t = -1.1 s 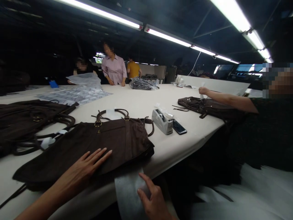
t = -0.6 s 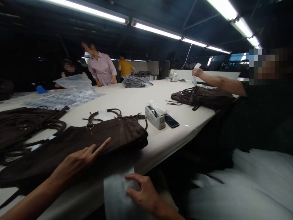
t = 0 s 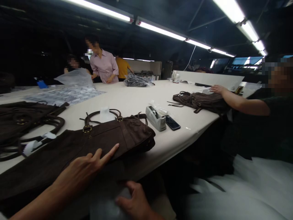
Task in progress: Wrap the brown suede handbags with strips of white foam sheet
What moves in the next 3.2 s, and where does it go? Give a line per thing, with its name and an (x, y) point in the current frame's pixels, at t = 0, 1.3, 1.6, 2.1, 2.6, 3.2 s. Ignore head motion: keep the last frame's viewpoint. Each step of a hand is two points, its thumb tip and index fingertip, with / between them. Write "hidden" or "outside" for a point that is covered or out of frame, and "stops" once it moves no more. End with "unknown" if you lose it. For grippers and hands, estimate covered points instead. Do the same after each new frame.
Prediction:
brown suede handbag: (85, 154) (87, 161) (89, 160) (99, 160) (105, 152) (95, 150)
white foam sheet strip: (109, 199) (101, 153) (98, 153) (103, 159) (105, 152) (103, 153)
left hand: (88, 163)/(115, 148) (56, 170)/(58, 159) (61, 146)/(50, 148) (70, 145)/(67, 149) (60, 138)/(63, 145) (97, 135)/(99, 132)
right hand: (117, 203)/(115, 185) (104, 157)/(115, 156) (103, 154)/(113, 155) (98, 147)/(109, 146) (104, 129)/(104, 135) (104, 132)/(109, 131)

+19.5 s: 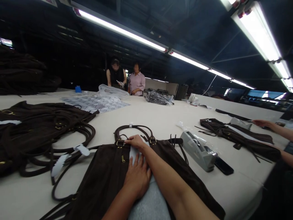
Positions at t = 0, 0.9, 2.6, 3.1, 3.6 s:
brown suede handbag: (133, 186) (133, 186) (135, 175) (137, 176) (138, 176)
white foam sheet strip: (146, 186) (144, 189) (142, 172) (148, 164) (144, 173)
left hand: (150, 167)/(147, 156) (144, 162)/(131, 150) (129, 141)/(131, 136) (144, 143)/(141, 139) (136, 141)/(134, 137)
right hand: (123, 141)/(125, 142) (146, 149)/(150, 150) (140, 143)/(143, 143) unknown

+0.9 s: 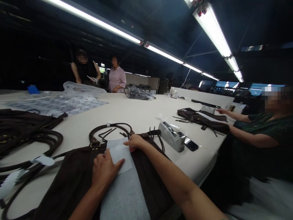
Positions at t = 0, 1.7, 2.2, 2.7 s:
brown suede handbag: (112, 182) (114, 172) (116, 172) (118, 172)
white foam sheet strip: (123, 182) (120, 167) (123, 158) (121, 168)
left hand: (121, 158)/(108, 150) (102, 140)/(103, 136) (117, 140)/(115, 137) (110, 139)/(108, 136)
right hand: (124, 146)/(128, 146) (117, 141)/(121, 140) unknown

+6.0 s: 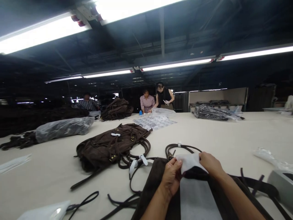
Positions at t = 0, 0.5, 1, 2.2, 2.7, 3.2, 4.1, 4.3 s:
brown suede handbag: (195, 196) outside stops
white foam sheet strip: (195, 189) (197, 207) (197, 207) hidden outside outside outside outside
left hand: (184, 161)/(183, 158) (182, 172)/(181, 169) (187, 185)/(186, 177) unknown
right hand: (202, 162)/(199, 165) (223, 161)/(219, 158) (212, 141)/(206, 137) unknown

